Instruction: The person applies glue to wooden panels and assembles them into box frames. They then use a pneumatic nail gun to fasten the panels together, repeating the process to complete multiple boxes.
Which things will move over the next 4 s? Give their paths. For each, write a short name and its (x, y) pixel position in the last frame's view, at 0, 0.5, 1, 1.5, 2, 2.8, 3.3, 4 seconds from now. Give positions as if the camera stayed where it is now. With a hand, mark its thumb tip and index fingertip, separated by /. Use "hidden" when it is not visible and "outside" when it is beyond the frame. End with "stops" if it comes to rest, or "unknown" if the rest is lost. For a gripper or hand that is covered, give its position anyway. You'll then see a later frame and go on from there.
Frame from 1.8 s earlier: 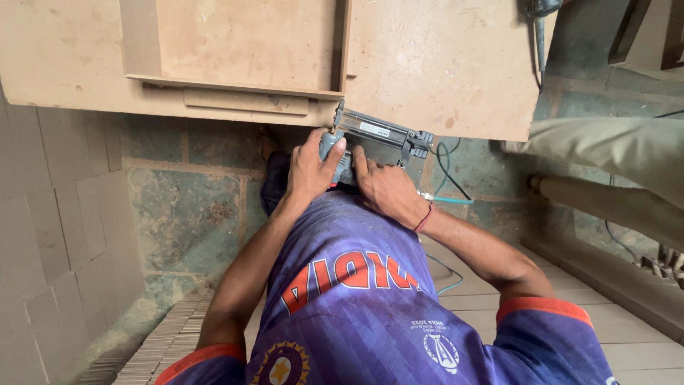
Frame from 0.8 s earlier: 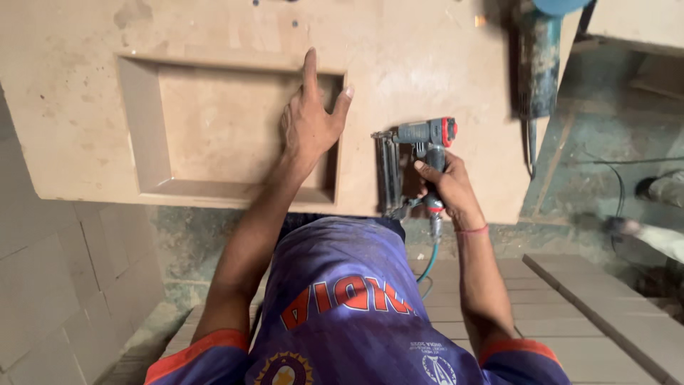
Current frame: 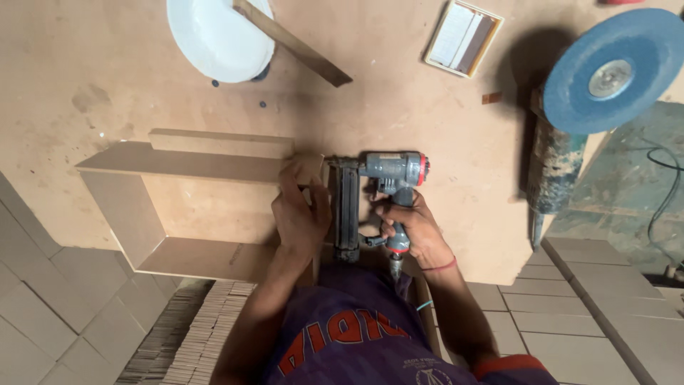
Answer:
grey and red pneumatic nail gun: (379, 198) (379, 199) (379, 200) (384, 198) (384, 199) (390, 202) (402, 116) (374, 92)
rectangular wooden box frame: (208, 212) (210, 202) (215, 203) (214, 199) (215, 201) (216, 200) (211, 203) (209, 197)
left hand: (316, 178)/(302, 161) (325, 177)/(311, 167) (326, 177)/(315, 168) (329, 186)/(302, 160) (328, 184)/(304, 161) (327, 181)/(304, 155) (338, 201)/(299, 167) (343, 203)/(309, 167)
right hand: (382, 214)/(377, 199) (383, 215)/(379, 200) (383, 214)/(380, 202) (388, 216)/(384, 201) (387, 216)/(384, 203) (389, 225)/(388, 206) (415, 127)/(402, 115) (388, 100)/(379, 98)

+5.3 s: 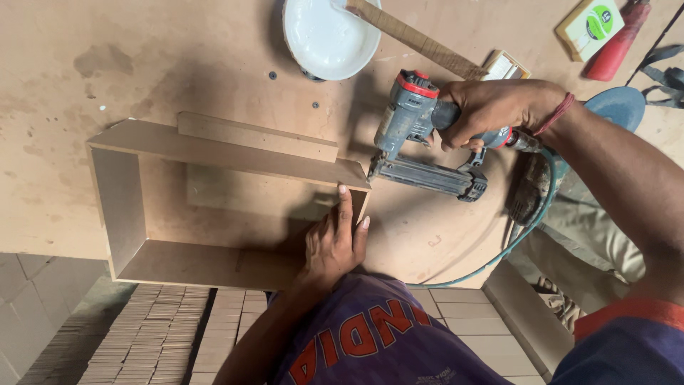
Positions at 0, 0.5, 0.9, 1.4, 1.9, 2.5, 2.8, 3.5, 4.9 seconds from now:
grey and red pneumatic nail gun: (425, 137) (432, 120) (421, 158) (198, 65) (151, 21) (191, 51) (182, 48) (181, 53) (168, 53)
rectangular wooden box frame: (228, 209) (228, 182) (216, 179) (173, 155) (161, 133) (144, 117) (149, 120) (146, 127) (135, 130)
left hand: (365, 221)/(340, 186) (288, 188)/(250, 150) (138, 130)/(88, 71) (124, 130)/(92, 66) (126, 132)/(101, 78) (105, 125)/(95, 88) (109, 128)/(98, 90) (107, 131)/(96, 95) (113, 125)/(54, 89)
right hand: (450, 149)/(442, 146) (445, 137)/(450, 130) (418, 189)/(434, 177) (209, 104)/(221, 102) (158, 33)/(165, 36) (202, 56)/(207, 51) (192, 56)/(197, 54) (190, 65)/(194, 61) (181, 67)/(193, 59)

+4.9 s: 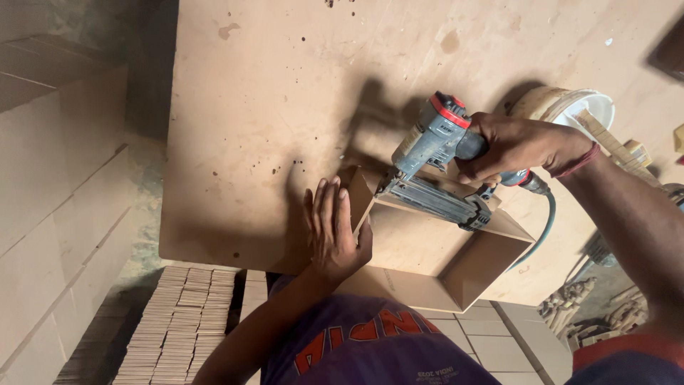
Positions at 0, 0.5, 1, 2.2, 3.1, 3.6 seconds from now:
grey and red pneumatic nail gun: (444, 163) (438, 172) (333, 191) (335, 151) (338, 163) (315, 205)
rectangular wooden box frame: (422, 244) (404, 277) (457, 264) stops
left hand: (364, 216)/(342, 188) (347, 202)/(318, 165) (267, 162)/(284, 154) (291, 92)/(326, 87) (298, 107)/(326, 104) (285, 146)/(268, 142)
right hand: (463, 184)/(482, 183) (448, 198)/(418, 146) (282, 232)/(344, 187) (275, 167)/(343, 151) (275, 181)/(344, 165) (259, 227)/(337, 200)

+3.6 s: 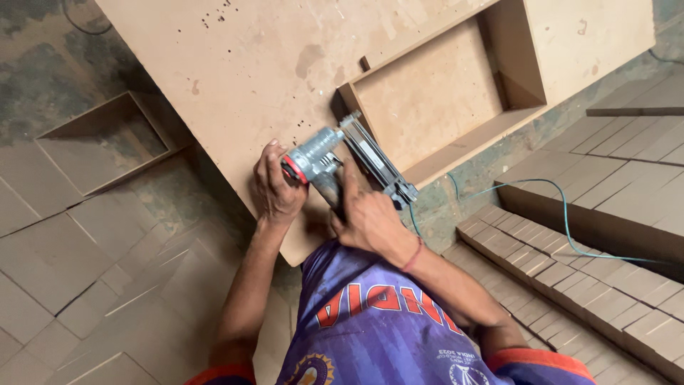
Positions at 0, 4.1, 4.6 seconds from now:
grey and red pneumatic nail gun: (342, 169) (504, 166) (503, 165)
right hand: (336, 219)/(354, 157) (513, 165)/(497, 168) (511, 165)/(495, 169)

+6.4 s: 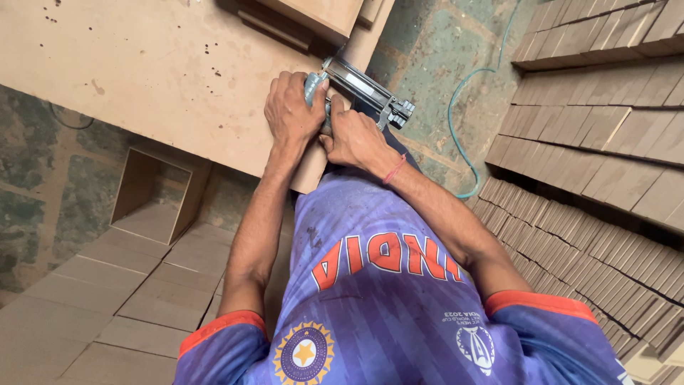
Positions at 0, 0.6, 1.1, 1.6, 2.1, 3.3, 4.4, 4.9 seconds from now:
grey and red pneumatic nail gun: (347, 98) (353, 96) (355, 95) (357, 96) (428, 113) outside stops
rectangular wooden box frame: (301, 13) (301, 13) (301, 13) (301, 13) (301, 13) outside (260, 206) (318, 200)
left hand: (325, 84)/(309, 82) (326, 84)/(310, 75) (326, 85)/(307, 73) (327, 88)/(308, 77) (307, 88)/(301, 75) (401, 64)/(396, 51) (310, 221)/(300, 231) (346, 208)/(342, 225)
right hand: (326, 140)/(340, 101) (326, 140)/(342, 101) (328, 146)/(342, 96) (329, 148)/(343, 100) (448, 114)/(478, 71) outside (284, 156)/(253, 117) (362, 86)/(332, 45)

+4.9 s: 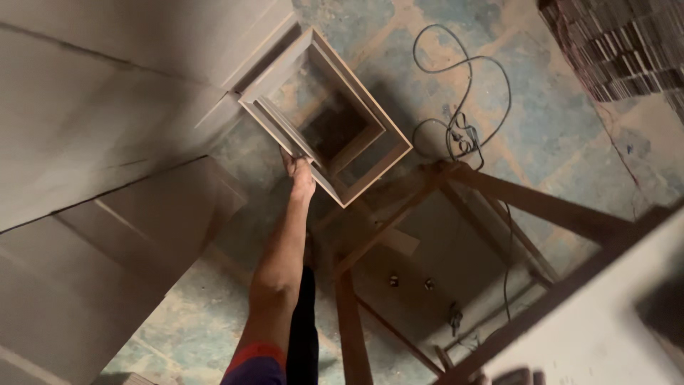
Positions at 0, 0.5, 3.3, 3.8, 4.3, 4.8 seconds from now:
rectangular wooden box frame: (324, 118) (325, 125) outside stops
pair of short wooden panels: hidden hidden outside outside (576, 327) (522, 366)
right hand: (475, 316)/(513, 316) (494, 295)/(531, 291) outside outside (586, 349)/(593, 343) outside/(658, 373)

